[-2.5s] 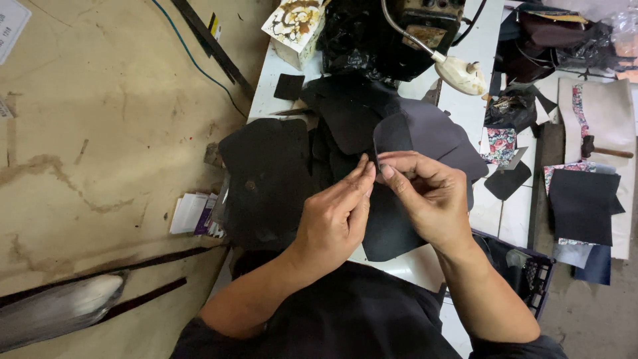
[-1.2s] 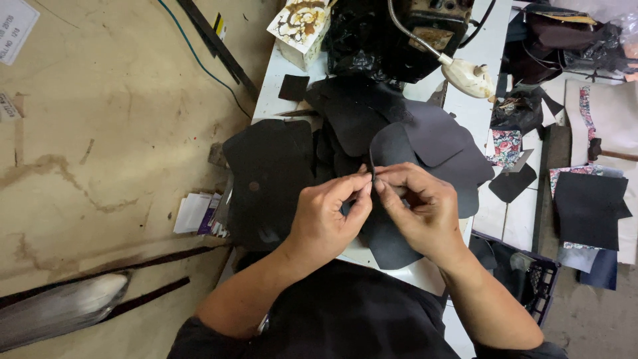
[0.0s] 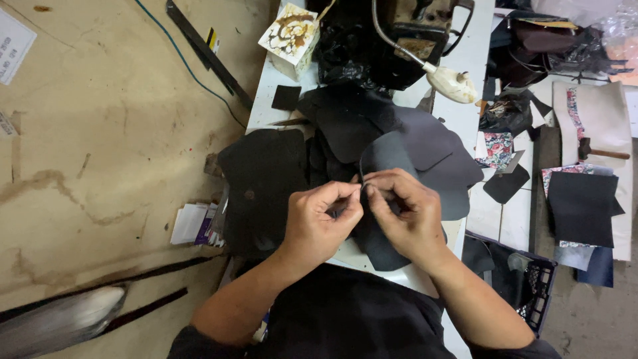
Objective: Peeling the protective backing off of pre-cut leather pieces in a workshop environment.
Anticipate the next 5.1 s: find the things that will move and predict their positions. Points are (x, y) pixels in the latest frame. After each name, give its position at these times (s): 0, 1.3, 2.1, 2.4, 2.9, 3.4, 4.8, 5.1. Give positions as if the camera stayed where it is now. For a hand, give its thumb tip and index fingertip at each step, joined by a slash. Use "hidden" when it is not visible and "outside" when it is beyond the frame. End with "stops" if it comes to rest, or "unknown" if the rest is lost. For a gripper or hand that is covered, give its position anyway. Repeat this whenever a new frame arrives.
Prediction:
black leather panel with metal snap: (394, 184) (396, 186) (395, 187) (395, 186) (396, 186) (369, 175) (389, 153) (389, 153)
left hand: (357, 194)/(361, 193) (349, 199)/(352, 198) (346, 200)/(348, 198) (346, 201)/(349, 198) (349, 203)/(351, 193) (330, 154)/(321, 138) (369, 217)/(374, 207) (365, 215)/(369, 209)
right hand: (371, 187)/(364, 185) (357, 196)/(353, 199) (358, 196)/(354, 196) (353, 200)/(351, 197) (355, 199)/(351, 196) (361, 258)/(358, 197) (377, 212)/(375, 210) (374, 214)/(372, 212)

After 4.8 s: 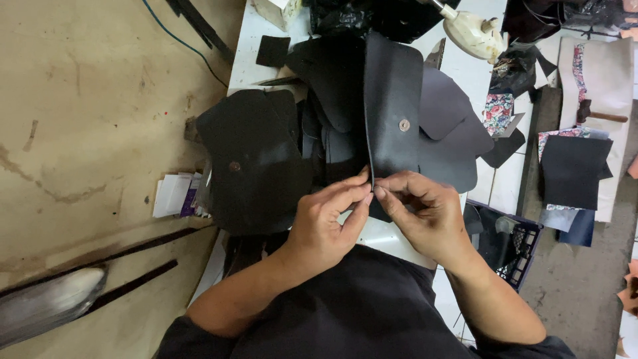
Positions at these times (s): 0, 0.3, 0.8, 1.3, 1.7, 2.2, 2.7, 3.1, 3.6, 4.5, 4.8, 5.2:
black leather panel with metal snap: (394, 122) (394, 122) (393, 123) (396, 123) (395, 123) (401, 123) (402, 123) (403, 125) (408, 128) (415, 129) (411, 130) (408, 133)
left hand: (370, 195)/(375, 184) (365, 193)/(370, 186) (367, 194)/(371, 186) (364, 195)/(368, 189) (359, 193)/(362, 188) (357, 192)/(360, 187) (358, 192)/(360, 187) (356, 192)/(358, 187) (356, 193)/(358, 187) (356, 191)/(356, 192) (360, 192)/(353, 204) (373, 204)/(366, 211)
right hand: (378, 190)/(376, 187) (374, 192)/(372, 189) (375, 195)/(372, 191) (374, 193)/(369, 189) (369, 192)/(364, 189) (368, 191)/(364, 189) (366, 192)/(362, 187) (367, 192)/(364, 189) (368, 191)/(367, 188) (369, 194)/(371, 197) (367, 196)/(375, 200) (377, 205)/(387, 207)

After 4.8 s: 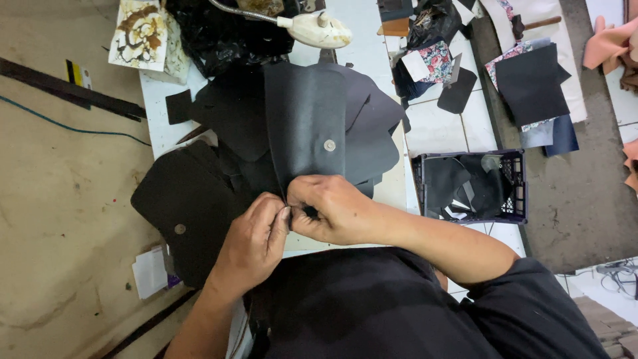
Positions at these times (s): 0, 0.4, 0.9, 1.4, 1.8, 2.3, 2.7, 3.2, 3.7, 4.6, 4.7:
black leather panel with metal snap: (307, 135) (295, 142) (270, 151) (259, 158) (271, 153) (258, 167) (263, 162) (309, 116) (252, 164) (237, 179) (236, 179)
left hand: (286, 209)/(286, 222) (296, 217)/(294, 226) (280, 222)/(288, 237) (283, 221)/(278, 236) (286, 221)/(288, 245) (272, 224)/(278, 242) (287, 226)/(290, 246) (283, 236)/(279, 255) (291, 231)/(295, 258) (289, 246)/(278, 269) (289, 247)/(275, 269)
right hand: (291, 211)/(299, 212) (291, 220)/(303, 218) (294, 216)/(309, 225) (284, 225)/(291, 230) (287, 220)/(300, 232) (327, 194)/(341, 200) (288, 233)/(305, 242) (350, 181)/(351, 189) (291, 227)/(305, 243) (292, 260)/(307, 235) (286, 242)/(306, 249)

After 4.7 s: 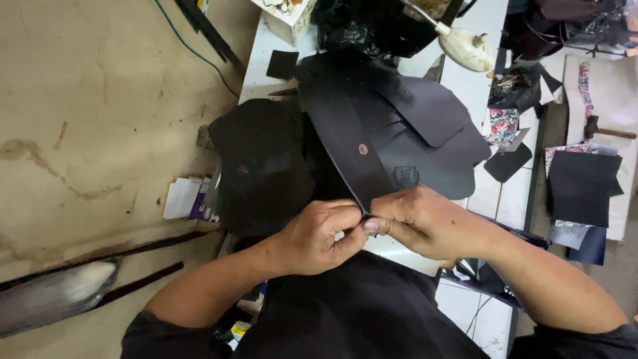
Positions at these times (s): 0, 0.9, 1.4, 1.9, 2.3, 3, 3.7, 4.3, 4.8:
black leather panel with metal snap: (347, 145) (385, 146) (357, 150) (374, 153) (381, 158) (368, 158) (412, 160) (395, 160) (386, 166)
black leather panel with green strip: hidden (368, 139) (341, 146) (357, 146) (363, 148) (350, 153) (397, 153) (379, 148) (372, 177)
left hand: (367, 224)/(344, 238) (375, 226)/(351, 243) (387, 226)/(352, 236) (387, 224)/(357, 238) (385, 228)/(365, 246) (375, 224)/(352, 241) (380, 223)/(353, 233) (402, 216)/(365, 194) (363, 188)/(349, 205)
right hand: (370, 218)/(380, 233) (401, 211)/(424, 225) (383, 221)/(400, 233) (392, 218)/(390, 227) (395, 224)/(407, 235) (386, 216)/(391, 213) (407, 205)/(407, 212) (393, 192)/(400, 209) (398, 183)/(408, 196)

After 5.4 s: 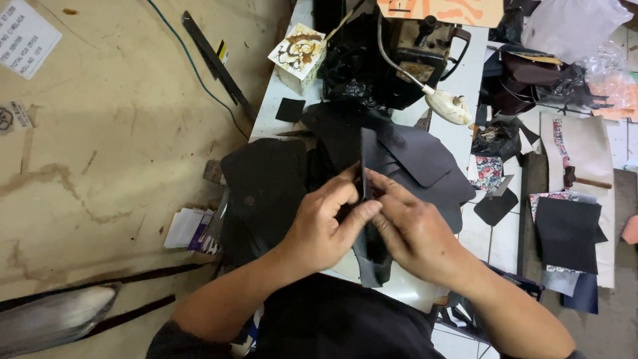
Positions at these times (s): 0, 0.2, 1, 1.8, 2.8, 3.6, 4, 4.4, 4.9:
black leather panel with metal snap: (371, 204) (387, 217) (393, 234) (390, 238) (406, 258) (390, 241) (411, 245) (408, 235) (391, 254)
black leather panel with green strip: (363, 209) (354, 215) (371, 234) (370, 243) (361, 259) (368, 241) (345, 238) (353, 236) (354, 262)
left hand: (374, 204)/(351, 215) (356, 192)/(340, 216) (370, 213)/(362, 218) (376, 223)/(393, 189) (370, 229)/(349, 236) (385, 244)/(374, 200) (336, 199)/(343, 196) (340, 209)/(348, 195) (357, 211)/(363, 165)
right hand: (369, 212)/(377, 221) (390, 202)/(392, 222) (387, 207)/(401, 226) (381, 219)/(391, 175) (409, 233)/(415, 238) (384, 212)/(385, 196) (427, 198)/(418, 211) (423, 198)/(407, 196) (397, 231)/(370, 200)

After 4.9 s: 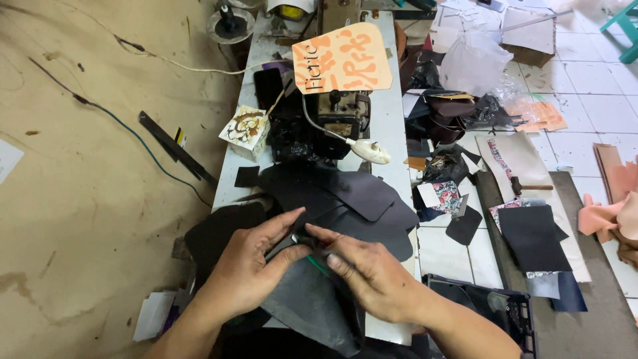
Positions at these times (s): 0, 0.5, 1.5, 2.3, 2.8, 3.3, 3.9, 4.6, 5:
black leather panel with metal snap: (339, 284) (371, 265) (414, 216) (390, 242) (352, 253) (475, 203) (342, 241) (237, 250) (237, 250)
black leather panel with green strip: (307, 299) (299, 290) (281, 249) (296, 250) (271, 258) (181, 258) outside (109, 341) (487, 214)
left hand: (306, 252)/(305, 211) (289, 245)/(296, 234) (226, 237)/(229, 242) (318, 223)/(309, 205) (320, 232)/(322, 228) (124, 234)/(131, 249) (57, 335)/(67, 327) (121, 295)/(146, 272) (263, 226)/(256, 204)
right hand: (332, 261)/(310, 239) (388, 225)/(373, 227) (454, 184)/(455, 206) (451, 229)/(440, 222) (351, 246)/(357, 236) (505, 187)/(506, 180) (334, 239)/(332, 229) (206, 318)/(203, 277) (498, 250)/(527, 234)

